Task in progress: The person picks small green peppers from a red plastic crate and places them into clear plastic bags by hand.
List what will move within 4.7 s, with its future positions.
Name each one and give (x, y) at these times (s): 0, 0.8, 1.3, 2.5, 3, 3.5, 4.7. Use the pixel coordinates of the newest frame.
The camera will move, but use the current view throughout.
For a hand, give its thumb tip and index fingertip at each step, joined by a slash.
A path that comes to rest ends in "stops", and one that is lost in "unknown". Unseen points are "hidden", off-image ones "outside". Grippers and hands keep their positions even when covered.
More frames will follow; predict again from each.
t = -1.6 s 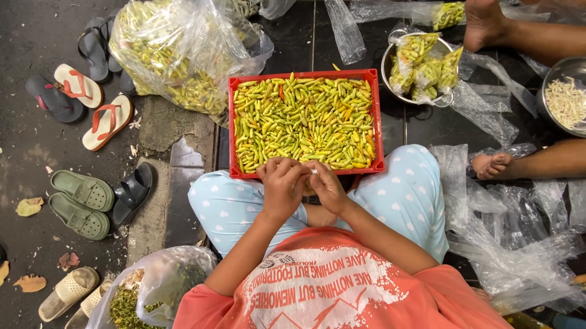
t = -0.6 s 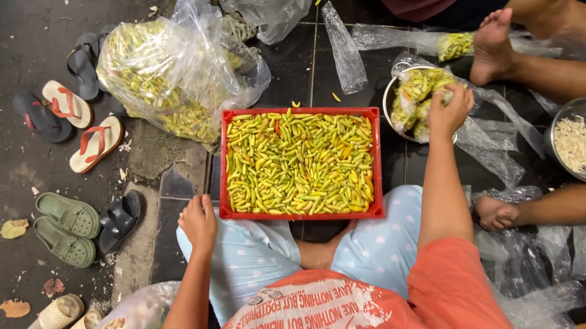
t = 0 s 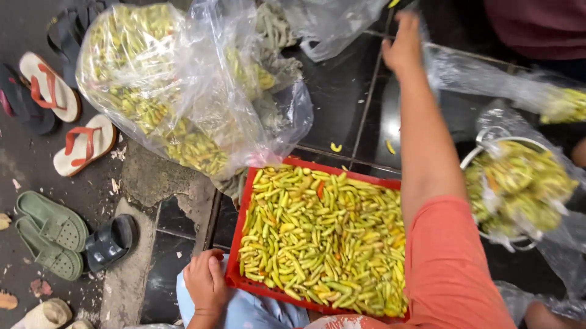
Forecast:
red plastic crate of peppers: (325, 239) (325, 239) (325, 239) (336, 231) (339, 236) (343, 220) (324, 247)
metal pot with handles: (513, 190) (513, 190) (513, 190) (504, 184) (535, 269) (546, 292) (534, 281)
loose green pepper: (390, 147) (379, 136) (324, 147) hidden hidden hidden hidden
curved green pepper: (336, 147) (336, 147) (322, 145) hidden hidden hidden hidden
left hand: (213, 258)/(224, 256) (213, 263)/(225, 259) (216, 259)/(223, 257) (236, 269)/(226, 266) (264, 294)/(255, 286) (267, 274)/(261, 268) (257, 302)/(243, 302)
right hand: (385, 40)/(396, 16) (376, 148)/(372, 126) (332, 148)/(312, 126) (462, 208)/(481, 207) (482, 262)/(496, 266) outside/(493, 317) (527, 319)/(526, 296)

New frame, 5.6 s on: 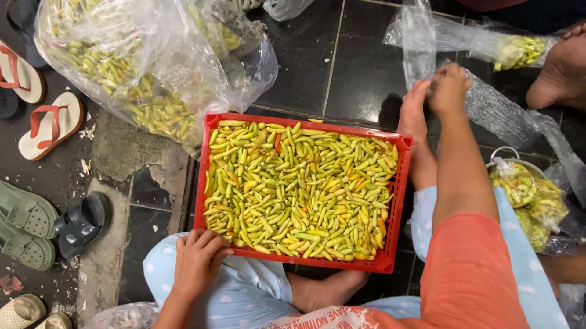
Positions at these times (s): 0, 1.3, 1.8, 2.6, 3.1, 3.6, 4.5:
red plastic crate of peppers: (301, 192) (311, 174) (294, 186) (290, 213) stops
small clear bag for peppers: hidden hidden hidden outside (327, 289) (337, 281) (323, 305)
empty clear plastic bag: (418, 44) (576, 134) outside outside hidden hidden hidden
empty clear plastic bag: (490, 108) outside outside hidden hidden hidden hidden
left hand: (234, 249)/(227, 248) (243, 226)/(239, 227) (288, 249)/(279, 246) (306, 279)/(299, 277) outside (319, 322)/(321, 326) outside
right hand: (426, 86)/(429, 85) (536, 133)/(548, 125) outside outside outside (330, 317)/(337, 309) (342, 300)/(341, 287)

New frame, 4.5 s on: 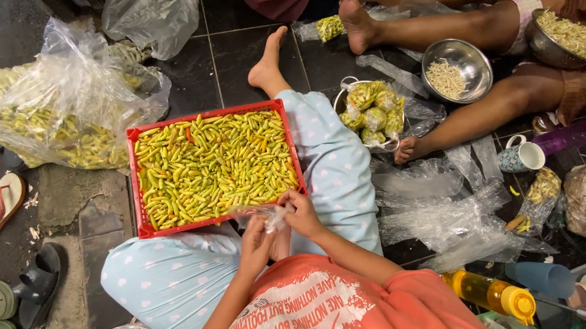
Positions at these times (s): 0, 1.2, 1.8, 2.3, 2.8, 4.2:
small clear bag for peppers: (266, 216) (259, 215) (245, 211) (197, 208) (208, 196) (241, 161)
left hand: (275, 227)/(275, 227) (273, 227)/(266, 225) (245, 225)/(248, 222) (199, 219)/(203, 217) (211, 209)/(213, 202) (251, 177)/(246, 173)
right hand: (286, 215)/(278, 202) (276, 219)/(280, 219) (259, 197)/(254, 194) (221, 170)/(228, 153) (232, 168)/(233, 156) (230, 148)/(226, 134)

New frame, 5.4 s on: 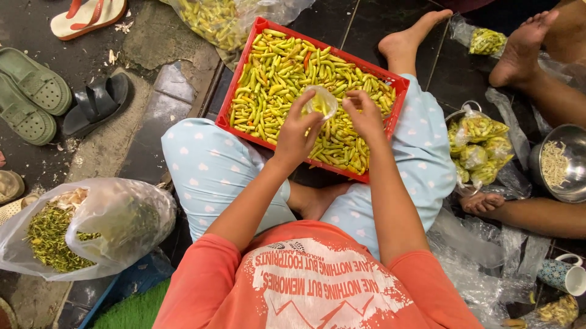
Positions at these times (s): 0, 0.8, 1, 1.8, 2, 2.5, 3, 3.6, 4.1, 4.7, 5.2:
small clear bag for peppers: (320, 104) (312, 106) (313, 109) (334, 115) (337, 114) (336, 115) (327, 94) (318, 96) (331, 97) (339, 109) (342, 110)
handful of green peppers: hidden (334, 123) (350, 113) (360, 98) (347, 107) hidden hidden hidden hidden hidden hidden
handful of green peppers: hidden hidden hidden hidden hidden hidden hidden (323, 124) (355, 119) (374, 89) (349, 105)
left hand: (321, 119)/(323, 120) (313, 119)/(314, 120) (313, 122)/(315, 122) (334, 130)/(333, 128) (336, 131)/(335, 129) (333, 128)/(336, 128) (327, 107)/(326, 106) (316, 109)/(317, 110) (331, 112)/(331, 112) (338, 124)/(337, 123) (341, 127)/(341, 125)
right hand: (342, 99)/(346, 92) (319, 120)/(328, 115) (353, 91)/(344, 93) (381, 74)/(362, 78) (357, 84)/(348, 88) (352, 96)/(350, 84) (336, 107)/(335, 90) (314, 128)/(319, 119) (359, 101)/(348, 100) (397, 70)/(380, 67) (383, 81)/(355, 78)

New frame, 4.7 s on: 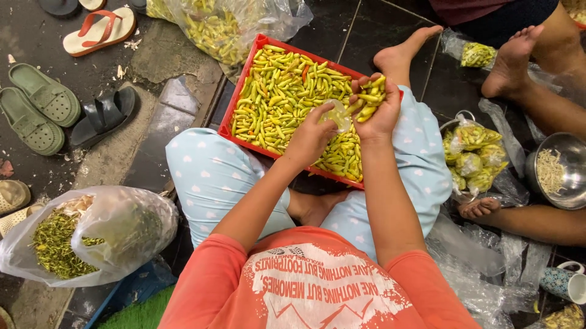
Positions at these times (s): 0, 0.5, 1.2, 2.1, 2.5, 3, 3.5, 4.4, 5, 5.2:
small clear bag for peppers: (336, 117) (338, 118) (328, 113) (327, 112) (333, 117) (333, 115) (334, 117) (327, 208) (352, 201) (319, 220)
handful of green peppers: (369, 98) (345, 113) hidden hidden hidden hidden hidden hidden hidden hidden
handful of green peppers: hidden hidden hidden (361, 127) (369, 117) (345, 101) hidden hidden hidden hidden
left hand: (335, 131)/(334, 130) (338, 134)/(338, 132) (325, 117)/(323, 117) (327, 126)/(323, 124) (334, 134)/(330, 132) (336, 134)/(335, 133) (336, 133)/(336, 130) (338, 211)/(343, 218) (350, 197)/(356, 204) (344, 208)/(333, 210)
right hand: (390, 80)/(374, 77) (376, 90)/(350, 88) (319, 142)/(331, 136) (364, 112)/(353, 113) (383, 99)/(369, 101) (349, 89)/(339, 96) (361, 109)/(335, 89) (368, 167)/(363, 160) (403, 186)/(416, 174) (328, 220)/(344, 173)

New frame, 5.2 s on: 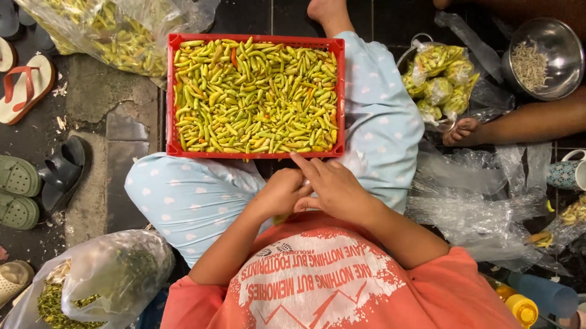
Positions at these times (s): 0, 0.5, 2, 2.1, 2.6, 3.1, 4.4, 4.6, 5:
small clear bag for peppers: (288, 208) (317, 159) (313, 183) (310, 178) (308, 173) (306, 162) (311, 173) (304, 171) (440, 61)
left hand: (313, 185)/(305, 191) (294, 167)/(303, 177) (307, 179)/(309, 186) (306, 176)/(307, 183) (302, 173)/(313, 176) (302, 172)/(308, 175) (314, 166)/(317, 168) (308, 160)/(309, 162) (282, 150)/(277, 146)
right hand: (293, 207)/(293, 155) (296, 184)/(294, 176) (308, 171)/(309, 171) (304, 168)/(309, 159) (307, 165)/(308, 158) (304, 170)/(304, 162) (311, 170)/(304, 157) (309, 169)/(309, 170) (462, 68)/(447, 63)

